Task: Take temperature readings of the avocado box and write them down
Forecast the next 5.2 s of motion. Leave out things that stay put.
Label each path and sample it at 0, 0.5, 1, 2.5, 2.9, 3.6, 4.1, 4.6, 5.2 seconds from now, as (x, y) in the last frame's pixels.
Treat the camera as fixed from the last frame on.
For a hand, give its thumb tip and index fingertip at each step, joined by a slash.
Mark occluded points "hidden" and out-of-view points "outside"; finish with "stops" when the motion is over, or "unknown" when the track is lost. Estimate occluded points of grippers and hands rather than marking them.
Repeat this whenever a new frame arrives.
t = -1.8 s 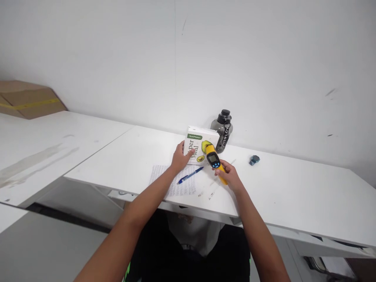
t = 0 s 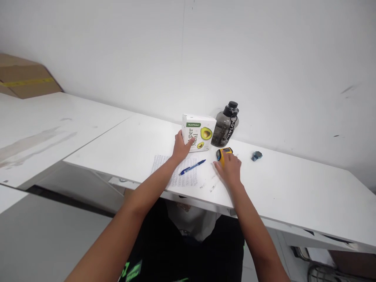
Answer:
white avocado Super Meal box: (198, 133) (200, 133) (199, 133) (200, 132) (199, 133) (202, 136) (201, 136) (200, 136) (207, 135)
blue pen: (193, 167) (209, 157) (213, 177) (214, 176) (213, 176) (219, 169) (198, 182) (206, 186) (208, 176)
sheet of paper with writing: (176, 171) (176, 171) (176, 171) (176, 171) (176, 171) (176, 171) (173, 175) (173, 184) (171, 184)
left hand: (194, 138)/(185, 131) (196, 139)/(186, 130) (195, 138)/(185, 130) (195, 138)/(186, 130) (195, 137)/(185, 130) (199, 145)/(188, 134) stops
right hand: (215, 162)/(220, 153) (205, 162)/(202, 166) (196, 173)/(203, 184) (196, 174)/(204, 184) (196, 174)/(204, 184) (211, 158)/(207, 159) (188, 181)/(186, 171) (195, 180)/(193, 182) (197, 176)/(194, 168)

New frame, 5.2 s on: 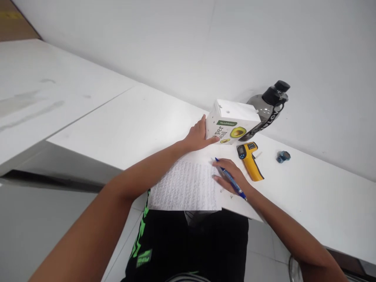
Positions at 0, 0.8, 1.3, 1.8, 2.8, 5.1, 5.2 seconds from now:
white avocado Super Meal box: (231, 125) (229, 125) (229, 125) (229, 125) (223, 122) (210, 117) (211, 115)
yellow infrared thermometer: (249, 159) (249, 159) (249, 159) (249, 159) (234, 160) (262, 143) (254, 146)
blue pen: (231, 179) (241, 170) (239, 167) (242, 182) (210, 167) stops
left hand: (219, 139)/(207, 116) (216, 161)/(213, 162) (216, 162)/(213, 162) (217, 151)/(214, 150) (214, 129)/(205, 122) (204, 118)/(198, 116) (205, 119)/(197, 115)
right hand: (215, 175)/(212, 165) (221, 167)/(219, 169) (219, 166)/(218, 170) (223, 167)/(220, 162) (233, 174)/(234, 157) (248, 151)/(259, 142) (245, 154)/(255, 146)

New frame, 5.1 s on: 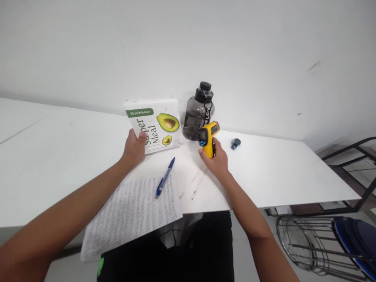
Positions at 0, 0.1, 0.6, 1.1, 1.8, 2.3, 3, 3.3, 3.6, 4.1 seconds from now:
white avocado Super Meal box: (154, 126) (154, 124) (168, 127) (171, 127) stops
yellow infrared thermometer: (207, 138) (204, 143) (204, 148) (205, 153) stops
blue pen: (165, 177) (165, 177) (165, 177) (168, 179) (197, 176) (189, 171) stops
left hand: (144, 129)/(144, 128) (145, 129)/(143, 127) (160, 139)/(147, 128) (168, 146)/(149, 124) (174, 159)/(164, 133) (170, 172)/(171, 158) stops
right hand: (199, 149)/(210, 137) (199, 152)/(209, 142) (201, 152)/(207, 145) (180, 170)/(175, 165) (180, 168)/(183, 163) (175, 171)/(178, 173) stops

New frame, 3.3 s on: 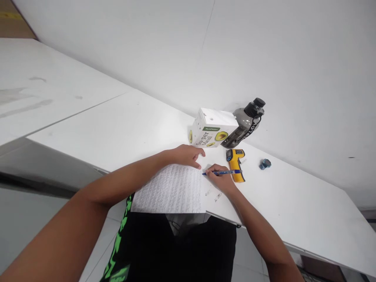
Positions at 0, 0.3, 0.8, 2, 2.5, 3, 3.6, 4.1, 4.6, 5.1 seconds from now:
white avocado Super Meal box: (213, 129) (213, 129) (213, 129) (213, 129) (213, 129) (213, 129) (210, 128) (204, 121) (207, 128) (212, 136)
blue pen: (222, 172) (223, 172) (223, 172) (224, 173) (216, 172) (200, 167) stops
left hand: (201, 170)/(203, 158) (201, 169)/(203, 158) (201, 169)/(203, 158) (201, 169)/(203, 158) (205, 155)/(203, 156) (203, 144)/(195, 118) (203, 139)/(193, 127) (197, 126)/(190, 123) (199, 135)/(191, 126) (203, 143)/(197, 132)
right hand: (206, 171)/(207, 176) (207, 170)/(207, 174) (207, 170)/(207, 174) (207, 170)/(209, 174) (213, 163)/(211, 158) (216, 161)/(214, 153) (224, 165)/(229, 160) (233, 175)/(227, 164) (225, 167)/(227, 164) (222, 169)/(224, 163)

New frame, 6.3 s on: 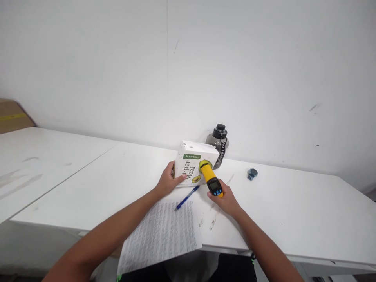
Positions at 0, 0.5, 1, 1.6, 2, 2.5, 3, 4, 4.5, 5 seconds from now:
white avocado Super Meal box: (196, 164) (196, 164) (184, 156) (184, 155) (186, 156) (189, 156) (192, 157) (195, 160) stops
yellow infrared thermometer: (213, 182) (213, 183) (224, 173) (222, 173) (212, 177) (211, 181) (215, 181) stops
blue pen: (187, 197) (187, 197) (187, 197) (187, 197) (187, 197) (187, 197) (187, 197) (212, 208) (210, 197) (210, 198)
left hand: (187, 174)/(180, 163) (187, 174)/(181, 163) (181, 165)/(170, 159) (181, 165)/(169, 159) (183, 167)/(172, 160) (185, 171)/(175, 162) (186, 172)/(177, 163) (190, 176)/(180, 164) stops
right hand: (207, 193)/(210, 186) (207, 194)/(210, 187) (214, 178)/(218, 179) (214, 179)/(217, 176) (211, 189)/(216, 175) (213, 190)/(216, 179) (215, 188)/(219, 178) (194, 202)/(193, 202) (195, 194)/(204, 203) (194, 195)/(204, 204)

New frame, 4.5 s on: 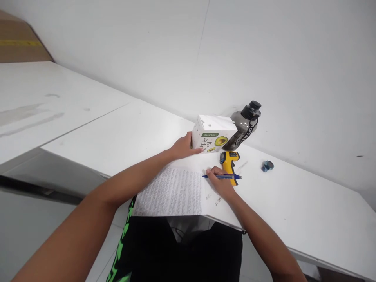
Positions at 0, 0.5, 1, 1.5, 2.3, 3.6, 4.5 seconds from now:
blue pen: (222, 176) (222, 177) (222, 177) (222, 177) (224, 182) (206, 179) (194, 167)
right hand: (206, 169)/(213, 179) (206, 170)/(213, 180) (206, 171)/(213, 181) (207, 170)/(213, 180) (209, 169)/(206, 169) (212, 167)/(208, 159) (207, 170)/(203, 166)

